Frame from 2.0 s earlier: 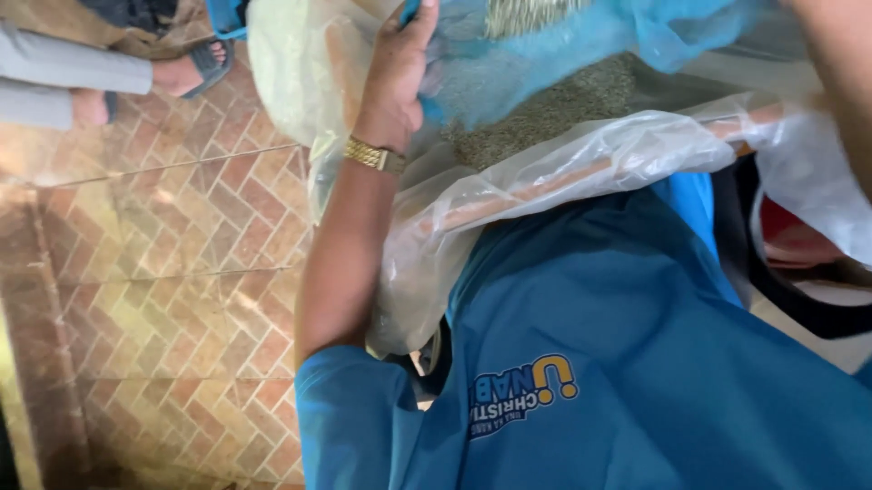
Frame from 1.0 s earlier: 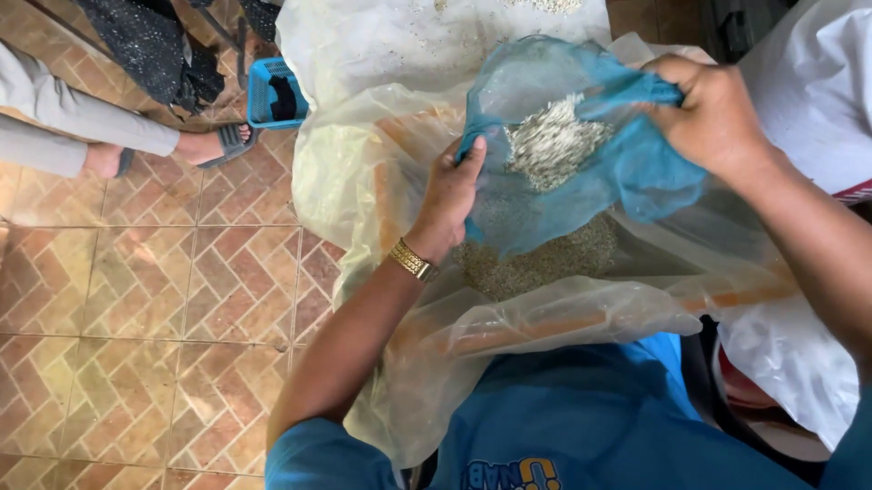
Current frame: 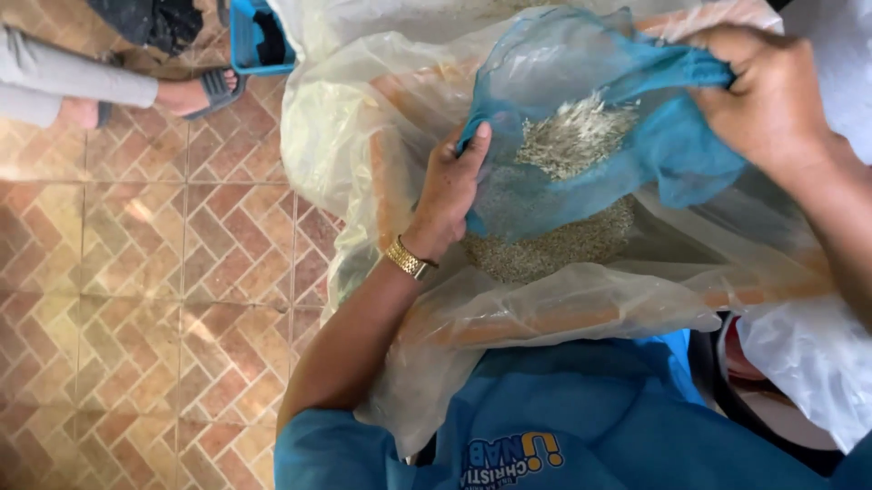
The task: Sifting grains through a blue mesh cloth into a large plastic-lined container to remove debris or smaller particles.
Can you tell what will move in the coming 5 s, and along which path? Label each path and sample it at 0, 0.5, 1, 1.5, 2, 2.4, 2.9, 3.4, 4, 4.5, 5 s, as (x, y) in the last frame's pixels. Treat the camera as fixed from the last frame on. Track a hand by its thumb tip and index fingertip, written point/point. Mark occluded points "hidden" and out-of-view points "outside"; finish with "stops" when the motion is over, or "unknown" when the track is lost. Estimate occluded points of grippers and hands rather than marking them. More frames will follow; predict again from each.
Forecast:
blue mesh cloth with grains: (589, 128) (587, 123) (589, 132) (578, 135) (578, 135) (572, 162) (563, 160) (565, 155) (565, 157) (563, 170) (571, 157)
left hand: (484, 127)/(477, 156) (486, 127)/(495, 138) (491, 137)/(498, 131) (495, 134)/(502, 133) (495, 130)/(501, 127) (509, 134)/(527, 123) (490, 123)/(508, 109) (496, 136)/(514, 124) (493, 138)/(517, 118) (489, 134)/(511, 115) (495, 142)/(515, 119)
right hand: (693, 63)/(681, 38) (700, 74)/(688, 48) (699, 77)/(704, 79) (691, 87)/(681, 59) (676, 90)/(673, 72) (629, 143)/(629, 135) (626, 140)/(630, 140) (629, 138)/(631, 135) (628, 145)/(634, 142) (626, 147)/(629, 139) (629, 140)/(630, 130)

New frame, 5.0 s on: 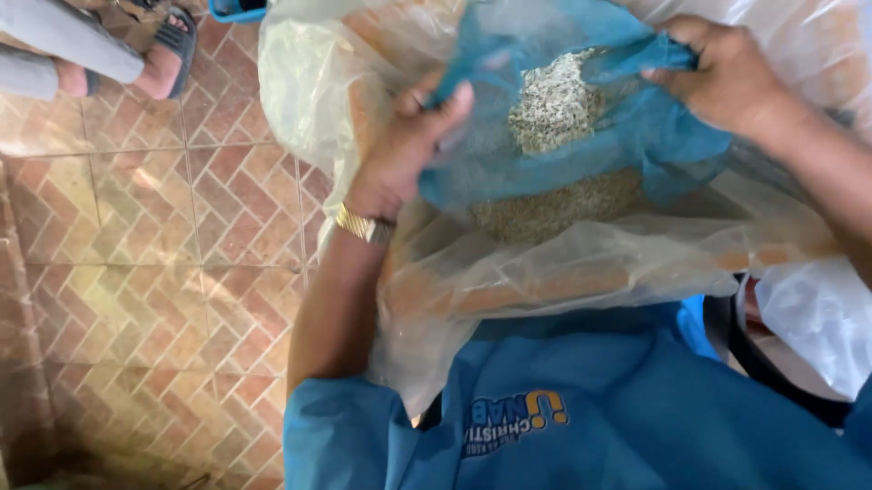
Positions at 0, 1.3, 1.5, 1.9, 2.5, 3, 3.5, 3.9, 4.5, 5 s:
blue mesh cloth with grains: (565, 109) (580, 99) (583, 88) (574, 97) (577, 102) (569, 103) (581, 88) (568, 105) (576, 93) (567, 102)
left hand: (467, 100)/(493, 68) (477, 104)/(489, 95) (475, 103)/(482, 103) (475, 105)/(485, 93) (478, 109)/(481, 115) (475, 106)/(488, 89) (478, 109)/(476, 113) (479, 106)/(483, 99) (475, 108)/(486, 99) (478, 107)/(490, 90)
right hand: (636, 81)/(638, 69) (676, 22)/outside (677, 25)/(696, 12) (681, 27)/(700, 6) (668, 45)/outside (667, 41)/(690, 34) (684, 48)/(695, 3) (678, 38)/(696, 20) (676, 36)/(691, 30) (686, 52)/(682, 3)

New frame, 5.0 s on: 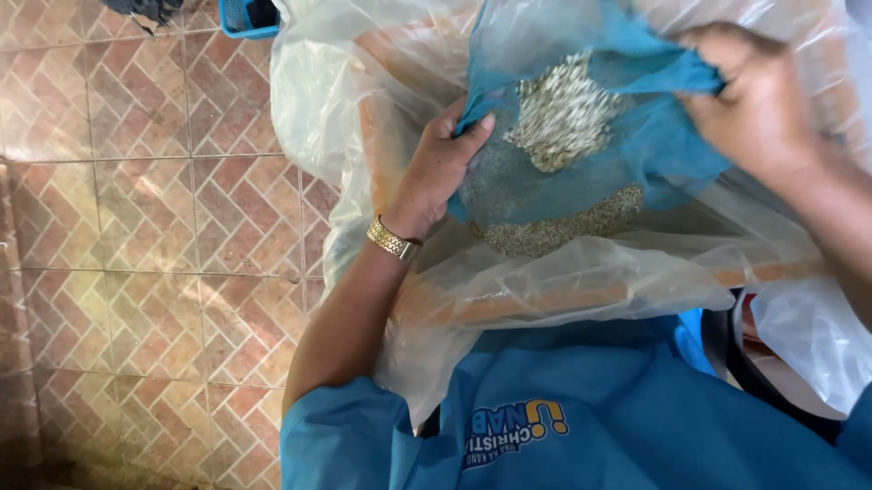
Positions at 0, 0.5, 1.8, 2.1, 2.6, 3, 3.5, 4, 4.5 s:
blue mesh cloth with grains: (579, 114) (583, 118) (578, 119) (571, 136) (570, 142) (568, 135) (577, 117) (585, 103) (576, 115)
left hand: (494, 119)/(505, 102) (497, 120)/(503, 112) (494, 121)/(499, 124) (501, 118)/(515, 100) (488, 117)/(509, 77) (482, 121)/(506, 99) (495, 116)/(470, 130) (483, 110)/(488, 120) (480, 109)/(489, 116)
right hand: (695, 67)/(691, 21) (699, 54)/(701, 37) (680, 75)/(677, 37) (650, 105)/(643, 79) (638, 120)/(633, 96) (650, 101)/(650, 81) (675, 58)/(695, 48) (714, 69)/(669, 45) (704, 50)/(671, 37)

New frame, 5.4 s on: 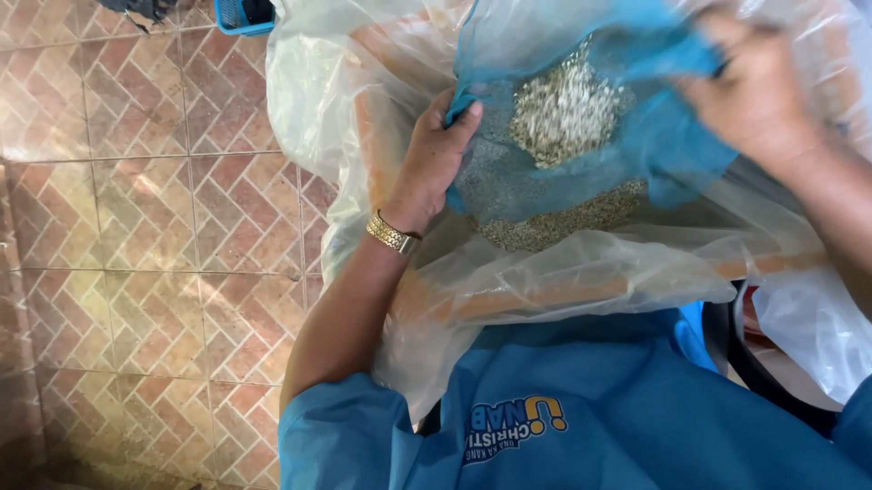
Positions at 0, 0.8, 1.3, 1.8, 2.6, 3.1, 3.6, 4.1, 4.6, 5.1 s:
blue mesh cloth with grains: (579, 109) (588, 99) (591, 111) (626, 105) (584, 94) (588, 90) (589, 106) (599, 97) (593, 98) (583, 105)
left hand: (482, 104)/(489, 94) (477, 104)/(486, 104) (484, 110)/(497, 97) (507, 180)/(488, 188) (470, 104)/(466, 80) (467, 80)/(451, 125) (486, 102)/(480, 127) (503, 121)/(506, 125) (501, 123)/(499, 133) (498, 122)/(498, 131)
right hand: (671, 60)/(679, 47) (678, 38)/(700, 36) (658, 69)/(671, 61) (711, 28)/outside (655, 60)/(669, 59) (671, 53)/(685, 36) (666, 62)/(676, 44) (678, 50)/(689, 33) (676, 70)/(670, 45) (676, 61)/(673, 38)

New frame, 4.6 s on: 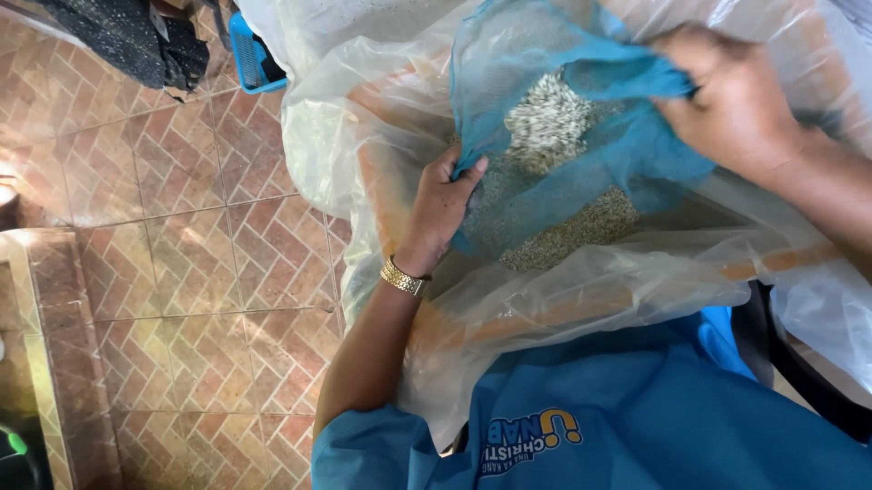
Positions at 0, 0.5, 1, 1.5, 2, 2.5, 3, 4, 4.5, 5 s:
left hand: (487, 161)/(487, 170) (485, 160)/(486, 168) (486, 160)/(488, 163) (484, 158)/(491, 149) (480, 157)/(487, 151) (479, 154)/(486, 140) (482, 155)/(488, 135) (482, 156)/(488, 157) (485, 158)/(489, 162) (484, 161)/(482, 171)
right hand: (647, 92)/(635, 71) (646, 84)/(637, 65) (656, 90)/(630, 56) (662, 71)/(651, 53) (653, 80)/(647, 65) (623, 104)/(639, 71) (632, 88)/(650, 65) (645, 82)/(648, 64) (654, 74)/(661, 58) (650, 86)/(655, 60)

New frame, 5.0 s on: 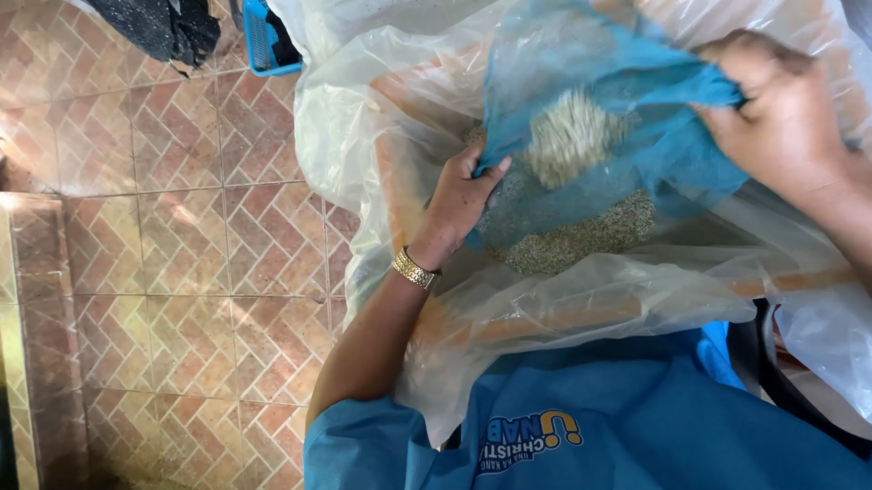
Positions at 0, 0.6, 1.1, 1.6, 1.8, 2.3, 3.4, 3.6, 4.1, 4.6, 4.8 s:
blue mesh cloth with grains: (597, 125) (599, 145) (598, 130) (595, 130) (595, 134) (601, 130) (601, 139) (595, 126) (599, 154) (593, 162) (587, 158)
left hand: (509, 158)/(506, 167) (513, 160)/(521, 159) (511, 158)/(512, 168) (509, 160)/(521, 150) (508, 159)/(520, 146) (512, 156)/(517, 157) (514, 155)/(520, 150) (513, 156)/(522, 138) (507, 150)/(516, 148) (507, 153)/(521, 131) (499, 148)/(512, 131)
right hand: (680, 98)/(689, 72) (670, 114)/(674, 91) (683, 91)/(689, 71) (683, 93)/(689, 76) (685, 95)/(685, 72) (695, 85)/(694, 68) (697, 89)/(695, 64) (691, 91)/(687, 75) (654, 134)/(655, 120) (645, 145)/(646, 131) (643, 141)/(645, 129)

